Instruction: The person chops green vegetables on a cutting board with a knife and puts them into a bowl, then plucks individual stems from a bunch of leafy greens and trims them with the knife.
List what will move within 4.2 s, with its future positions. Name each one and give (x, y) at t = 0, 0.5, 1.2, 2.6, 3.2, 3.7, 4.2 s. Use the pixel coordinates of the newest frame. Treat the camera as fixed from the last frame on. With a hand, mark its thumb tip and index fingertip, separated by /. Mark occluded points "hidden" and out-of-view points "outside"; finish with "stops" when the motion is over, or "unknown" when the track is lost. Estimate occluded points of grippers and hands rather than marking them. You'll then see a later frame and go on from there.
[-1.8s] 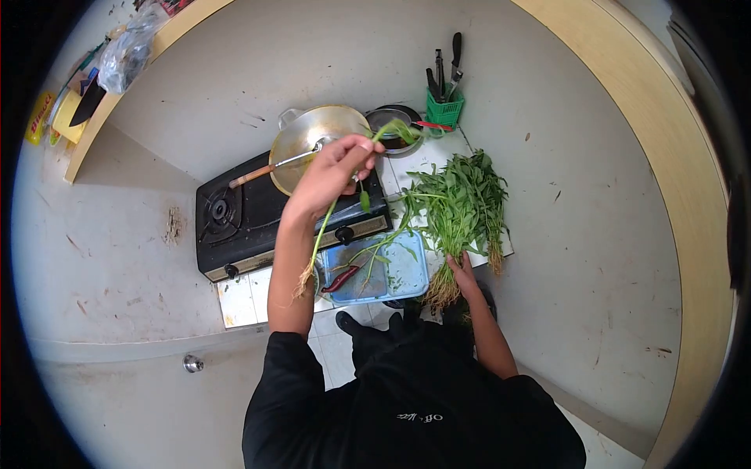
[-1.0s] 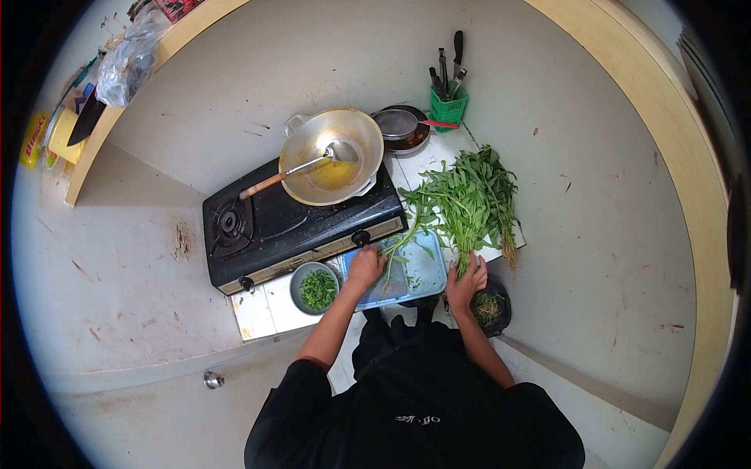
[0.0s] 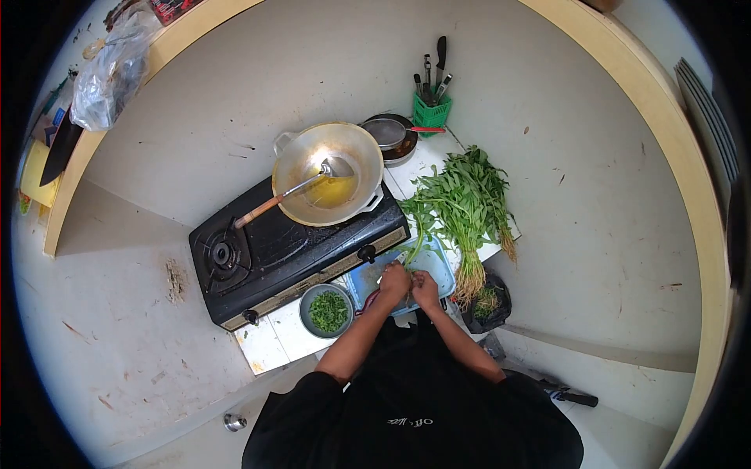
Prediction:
red-handled kitchen knife: (374, 294) (374, 294) (374, 294) (374, 294) (383, 281) (392, 280) (420, 280)
leafy water spinach stem: (414, 247) (422, 239) (253, 322) (327, 287) (332, 297) (327, 301) (348, 296)
leafy water spinach stem: (419, 247) (426, 240) (278, 353) (327, 293) (328, 306) (322, 308) (345, 303)
water spinach root ends: hidden hidden hidden (388, 279) (380, 267) (373, 271) (401, 265)
left hand: (408, 268)/(399, 264) (420, 257)/(414, 247) (330, 322)/(336, 314) (379, 280)/(374, 275) (361, 281)/(361, 279) (356, 282)/(356, 281) (386, 277)/(387, 271)
right hand: (415, 276)/(414, 269) (414, 276)/(415, 262) (366, 309)/(356, 300) (391, 277)/(388, 275) (378, 287)/(394, 286) (380, 284)/(388, 286) (420, 294)/(424, 298)

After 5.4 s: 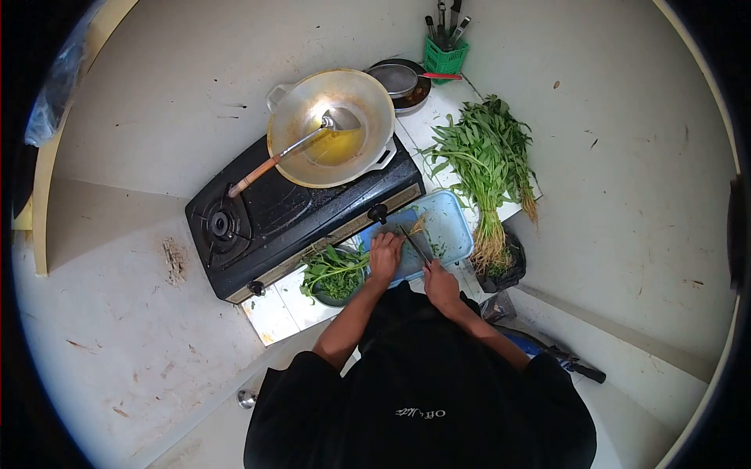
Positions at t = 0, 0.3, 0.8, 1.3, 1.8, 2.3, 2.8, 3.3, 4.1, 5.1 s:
red-handled kitchen knife: (419, 250) (416, 247) (419, 251) (422, 255) (427, 243) (398, 239) (384, 239) (406, 228) (413, 233) (369, 286)
water spinach root ends: (417, 226) (417, 229) (417, 229) (417, 229) (417, 229) (417, 229) (417, 230) (510, 263) hidden hidden
left hand: (401, 241)/(402, 235) (401, 239)/(403, 235) (402, 238)/(402, 235) (401, 240)/(401, 236) (401, 244)/(397, 228) (396, 272)/(391, 248) (387, 272)/(380, 253) (403, 261)/(402, 242) (406, 261)/(404, 243) (375, 295)/(372, 294)
right hand: (425, 266)/(433, 265) (421, 261)/(430, 259) (426, 268)/(434, 266) (428, 270)/(437, 270) (421, 251)/(422, 247) (410, 253)/(405, 234) (421, 232)/(416, 223) (516, 256)/(518, 248) (526, 255)/(529, 250) (381, 233)/(381, 229)

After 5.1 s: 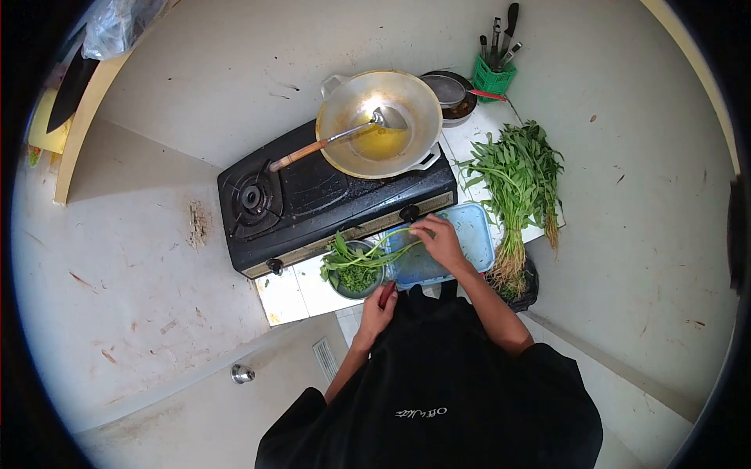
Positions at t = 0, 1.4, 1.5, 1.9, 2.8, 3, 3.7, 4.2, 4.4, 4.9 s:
red-handled kitchen knife: (390, 281) (440, 244) stops
leafy water spinach stem: (378, 244) (456, 210) (457, 211) (443, 221) (469, 226) (468, 221) (458, 226) (470, 226) (481, 230) (488, 235)
left hand: (394, 291)/(391, 290) (479, 243)/(481, 244) (477, 245)/(479, 247) (477, 250)/(474, 252) (486, 256)/(483, 257) (489, 255)/(486, 254) (490, 260)/(484, 264) (491, 256)/(485, 263) (480, 241)/(474, 248) (491, 245)/(482, 251)
right hand: (413, 231)/(413, 227) (475, 269)/(478, 262) (477, 266)/(474, 261) (477, 263)/(474, 258) (491, 260)/(491, 257) (492, 259)/(494, 254) (489, 266)/(495, 256) (492, 268)/(496, 256) (504, 272)/(508, 262) (505, 271)/(507, 265)

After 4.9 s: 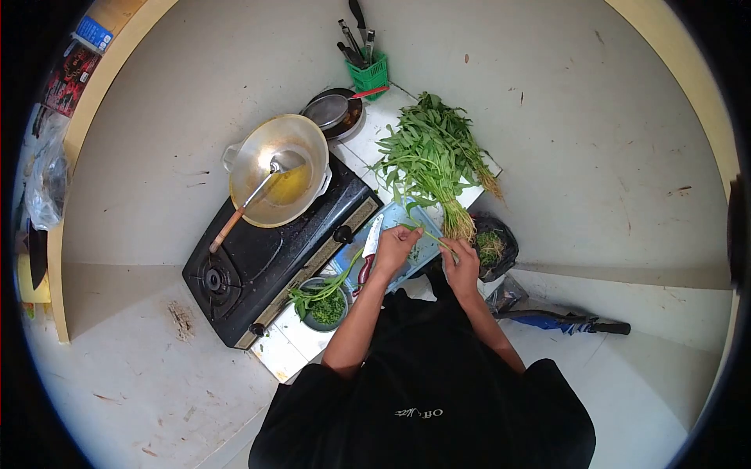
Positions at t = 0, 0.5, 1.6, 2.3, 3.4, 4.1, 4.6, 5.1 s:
leafy water spinach stem: (417, 220) (425, 223) (430, 209) (432, 208) (434, 224) (432, 230) (432, 226) (423, 231)
left hand: (421, 228)/(417, 237) (414, 221)/(417, 226) (398, 213)/(395, 217) (392, 214)/(392, 207) (423, 223)/(421, 221) (413, 215)/(412, 210) (405, 221)/(398, 209) (417, 212)/(415, 221)
right hand: (444, 246)/(443, 239) (438, 252)/(435, 245) (445, 243)/(436, 240) (447, 243)/(436, 239) (444, 236)/(438, 245) (438, 240)/(432, 249) (439, 243)/(437, 244) (433, 243)/(437, 240)

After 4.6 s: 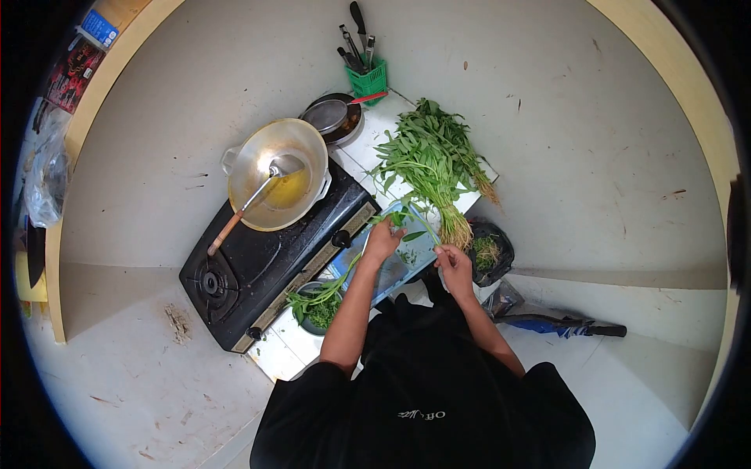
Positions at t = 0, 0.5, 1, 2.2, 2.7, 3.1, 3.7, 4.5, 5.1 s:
leafy water spinach stem: (429, 231) (421, 236) (428, 228) (429, 228) (426, 235) (424, 239) (426, 232) (428, 231) (365, 256)
left hand: (403, 226)/(396, 214) (416, 217)/(413, 226) (397, 213)/(393, 220) (384, 201)/(393, 204) (411, 210)/(421, 226) (407, 210)/(410, 215) (402, 205)/(402, 211) (374, 208)/(378, 201) (364, 258)/(369, 251)
right hand: (437, 248)/(435, 249) (432, 248)/(435, 245) (443, 250)/(444, 248) (437, 253)/(434, 253) (431, 255)/(429, 254) (434, 257)/(432, 257) (439, 259)/(441, 258) (448, 252)/(448, 250) (389, 253)/(373, 246)

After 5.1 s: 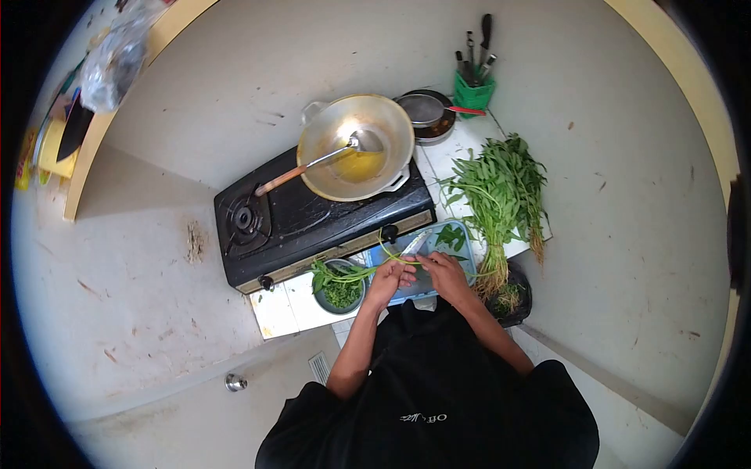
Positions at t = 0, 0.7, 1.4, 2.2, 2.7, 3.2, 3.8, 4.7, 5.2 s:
leafy water spinach stem: (405, 259) (363, 256) (341, 256) (352, 255) stops
leafy water spinach stem: (356, 274) (356, 274) (356, 274) (426, 236) (453, 222) (463, 248) (472, 235) stops
left hand: (405, 262)/(411, 257) (322, 264)/(328, 262) (291, 261)/(281, 261) (446, 247)/(449, 244) (469, 229)/(473, 226) (460, 246)/(462, 230) (466, 244)/(461, 241) (457, 239)/(447, 227) (479, 260)/(476, 264)
right hand: (430, 267)/(419, 255) (375, 273)/(369, 264) (369, 267)/(357, 259) (459, 258)/(446, 257) (486, 257)/(474, 249) (478, 258)/(473, 255) (486, 254)/(479, 257) (487, 261)/(485, 258) (481, 260)/(481, 255)

